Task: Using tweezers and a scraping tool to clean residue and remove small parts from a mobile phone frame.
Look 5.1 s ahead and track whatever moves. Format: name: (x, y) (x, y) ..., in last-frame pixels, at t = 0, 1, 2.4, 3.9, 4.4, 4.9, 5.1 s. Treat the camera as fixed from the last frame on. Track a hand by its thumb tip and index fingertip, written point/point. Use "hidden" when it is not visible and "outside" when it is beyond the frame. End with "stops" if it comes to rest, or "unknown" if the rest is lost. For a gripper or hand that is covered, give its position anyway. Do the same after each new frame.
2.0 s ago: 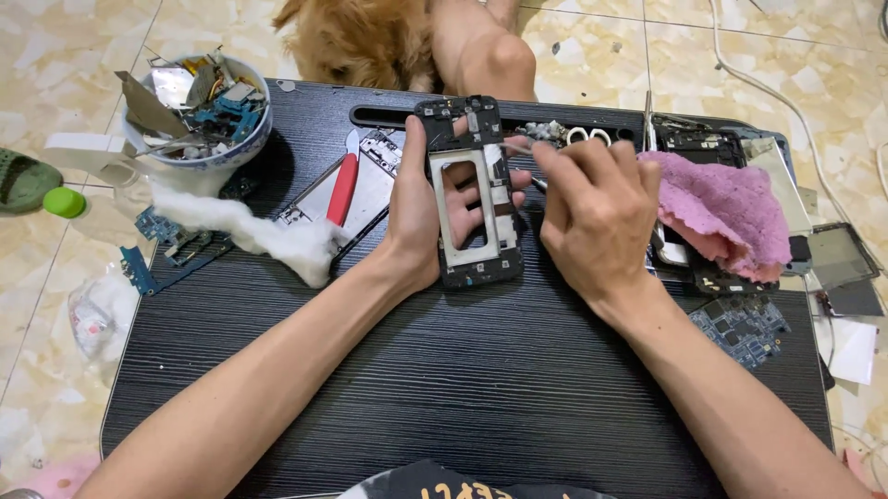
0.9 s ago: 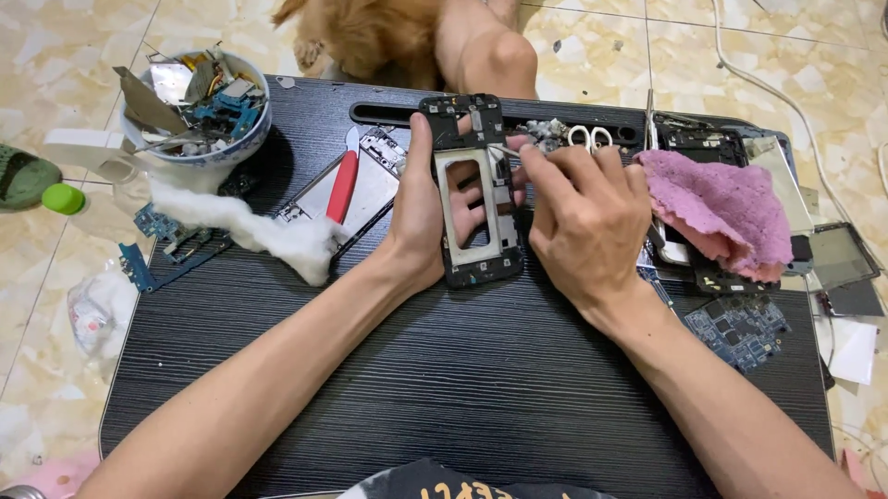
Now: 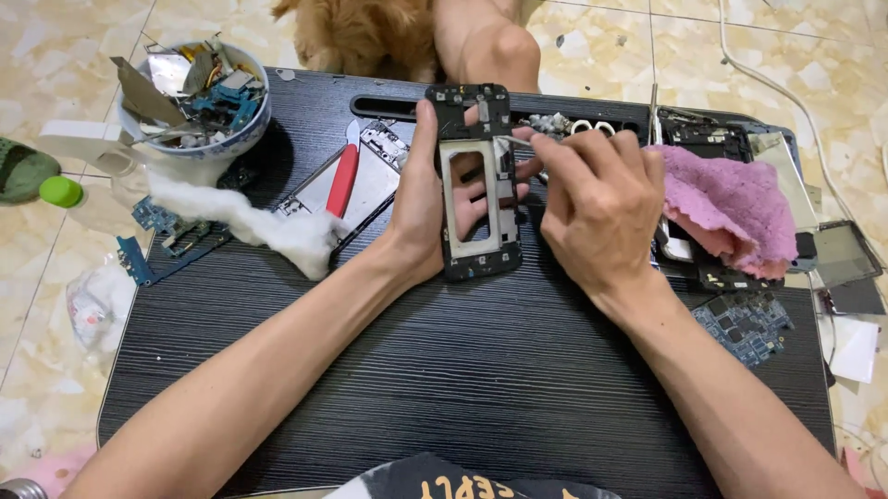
metal tweezers: (531, 144) (529, 155) (529, 173) (533, 156) (522, 158) stops
left hand: (418, 101)/(499, 101) (407, 97)/(493, 95) (419, 101)/(495, 107) (413, 104)/(495, 108) (402, 109)/(479, 104) (397, 108)/(511, 127) (399, 113)/(503, 122)
right hand: (560, 152)/(529, 129) (555, 166)/(531, 148) (550, 178)/(531, 163) (559, 162)/(533, 150) (555, 171)/(530, 149) (546, 179)/(532, 162) (544, 176)/(528, 148)

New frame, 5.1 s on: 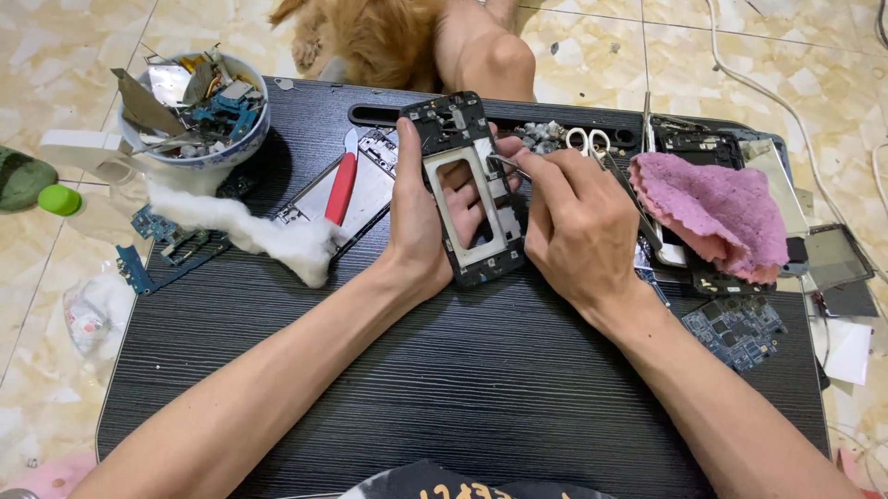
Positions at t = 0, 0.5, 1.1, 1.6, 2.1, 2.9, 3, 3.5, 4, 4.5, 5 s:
metal tweezers: (519, 169) (514, 160) (511, 159) (507, 158) (505, 162) (496, 170) (504, 162) (499, 164) (493, 172) stops
right hand: (538, 182)/(522, 155) (544, 176)/(516, 149) (538, 174)/(512, 147) (536, 178)/(509, 147) (536, 185)/(509, 155) (523, 186)/(499, 164) (534, 181)/(508, 154) (522, 179)/(501, 156) (518, 184)/(495, 156) (520, 190)/(499, 165) (518, 194)/(499, 167)

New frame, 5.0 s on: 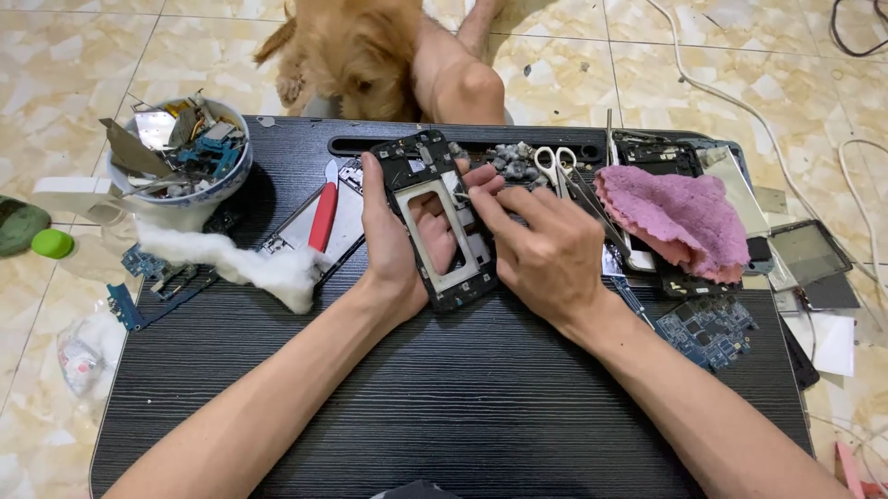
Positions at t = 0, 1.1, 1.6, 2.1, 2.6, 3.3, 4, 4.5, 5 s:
metal tweezers: (472, 197) (476, 188) (485, 195) (483, 189) (479, 187) (476, 191) (486, 183) stops
right hand: (495, 212)/(474, 186) (498, 207)/(478, 181) (488, 200)/(489, 187) (496, 194)/(485, 179) (492, 196)/(482, 180) (492, 196)/(479, 181) (501, 193)/(485, 171) (493, 194)/(481, 184) (499, 194)/(483, 178)

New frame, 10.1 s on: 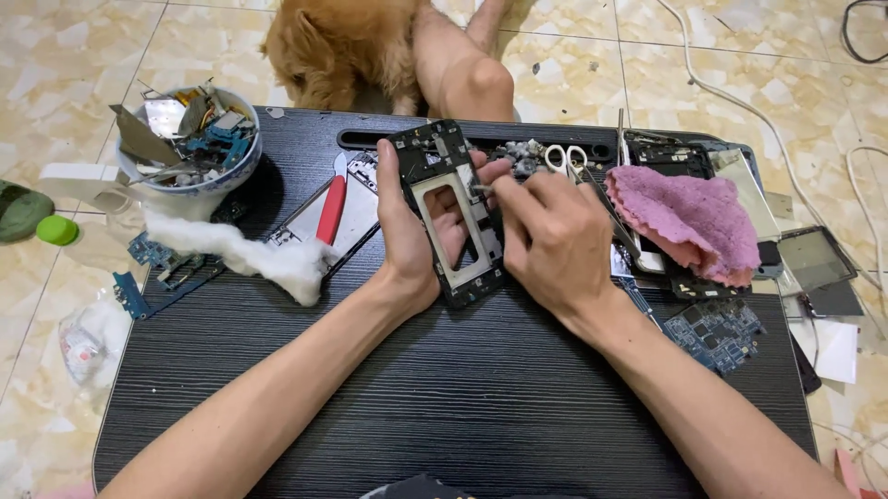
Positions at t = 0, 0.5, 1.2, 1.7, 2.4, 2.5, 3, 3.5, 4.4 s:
left hand: (375, 147)/(478, 154) (375, 143)/(469, 143) (379, 149)/(474, 147) (376, 149)/(468, 149) (373, 146)/(469, 148) (374, 145)/(469, 147) (373, 146)/(469, 150) (371, 147)/(466, 150) (369, 138)/(465, 140)

